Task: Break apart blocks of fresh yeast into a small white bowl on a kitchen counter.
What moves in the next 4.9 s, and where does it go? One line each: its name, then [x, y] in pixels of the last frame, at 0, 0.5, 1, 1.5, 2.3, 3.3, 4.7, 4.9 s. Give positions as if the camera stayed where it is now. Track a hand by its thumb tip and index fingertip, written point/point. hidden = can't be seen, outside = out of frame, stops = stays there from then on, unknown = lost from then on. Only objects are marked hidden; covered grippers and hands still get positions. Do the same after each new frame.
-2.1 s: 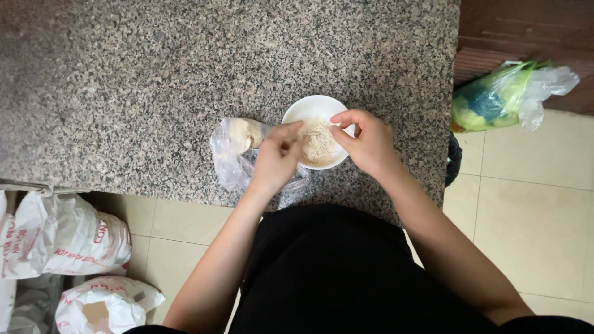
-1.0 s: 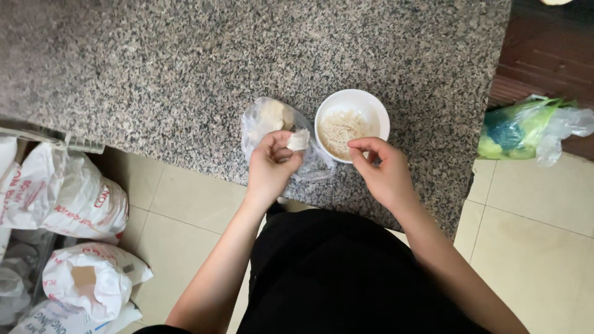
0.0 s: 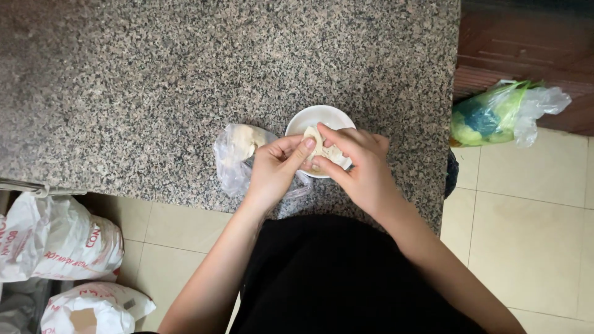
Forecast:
small off-white piece of yeast: [313, 141] [311, 145] [314, 149] [305, 151] [310, 156] [313, 157] [315, 148] [315, 148]
left hand: [310, 142]/[312, 138] [315, 152]/[318, 145] [322, 154]/[317, 168] [314, 158]/[316, 155] [313, 171]/[317, 176] [312, 177]/[313, 149] [318, 160]/[313, 154] [315, 160]/[315, 153]
right hand: [317, 160]/[316, 123] [317, 163]/[310, 133] [324, 160]/[317, 138] [311, 170]/[314, 159] [319, 166]/[312, 149] [319, 164]/[318, 157] [326, 155]/[328, 154] [338, 144]/[339, 142]

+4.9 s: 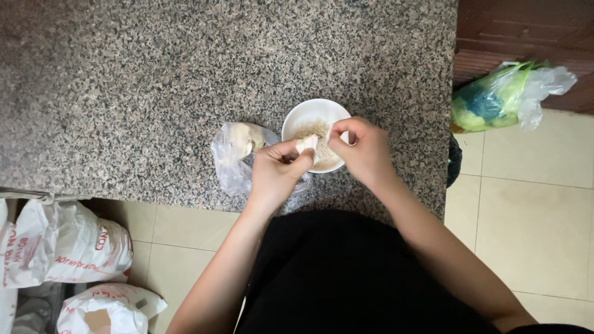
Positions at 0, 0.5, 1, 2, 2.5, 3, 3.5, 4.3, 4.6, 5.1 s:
small off-white piece of yeast: [307, 144] [311, 139] [310, 138] [305, 138] [315, 136] [311, 136] [312, 139] [314, 140] [310, 140] [319, 135]
left hand: [309, 156]/[308, 149] [311, 152]/[311, 144] [311, 149]/[310, 137] [304, 149]/[303, 132] [321, 151]/[312, 138] [312, 146]/[306, 131] [314, 151]/[308, 135] [314, 153]/[310, 137] [310, 151]/[305, 136] [321, 150]/[314, 135]
right hand: [330, 138]/[332, 136] [323, 147]/[323, 144] [320, 146]/[321, 139] [335, 134]/[335, 130] [323, 138]/[324, 139] [324, 142]/[325, 136] [331, 136]/[332, 133] [329, 140]/[329, 135] stops

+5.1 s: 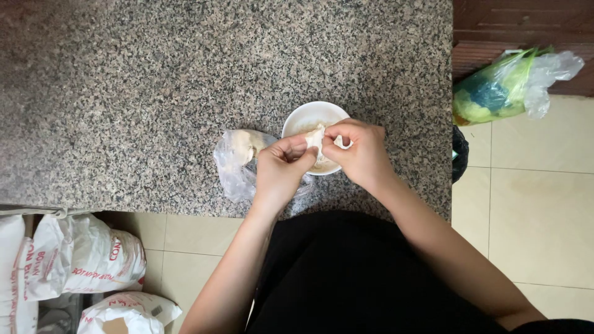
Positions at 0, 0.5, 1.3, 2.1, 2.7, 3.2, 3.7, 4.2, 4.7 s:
right hand: [324, 143]/[324, 141] [329, 143]/[329, 135] [330, 140]/[330, 134] [328, 139]/[332, 137] [323, 149]/[321, 144] [336, 139]/[337, 133] [321, 148]/[320, 149] [325, 144]/[325, 141] [333, 143]/[328, 133]

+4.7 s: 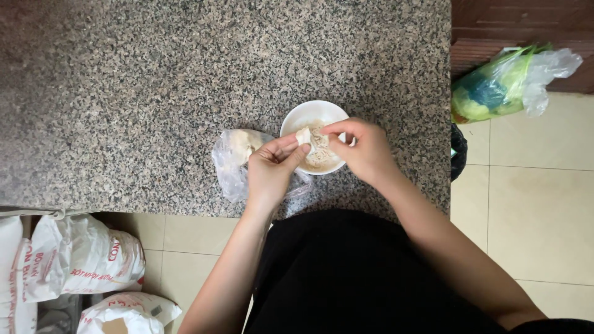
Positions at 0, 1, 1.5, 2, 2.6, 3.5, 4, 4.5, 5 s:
small off-white piece of yeast: [303, 137] [317, 135] [314, 139] [322, 136] [311, 146] [307, 149] [302, 145] [308, 146] [307, 145]
left hand: [311, 149]/[300, 136] [318, 154]/[309, 143] [315, 159]/[312, 157] [317, 149]/[318, 140] [307, 156]/[309, 143] [306, 158]/[306, 144] [300, 153]/[296, 135] [310, 154]/[305, 137] [309, 155]/[304, 138]
right hand: [331, 142]/[325, 132] [323, 143]/[326, 141] [324, 143]/[326, 141] [331, 141]/[333, 136] [339, 136]/[341, 133] [321, 148]/[322, 143] [318, 141]/[317, 139] [324, 140]/[321, 133] [319, 141]/[317, 135]

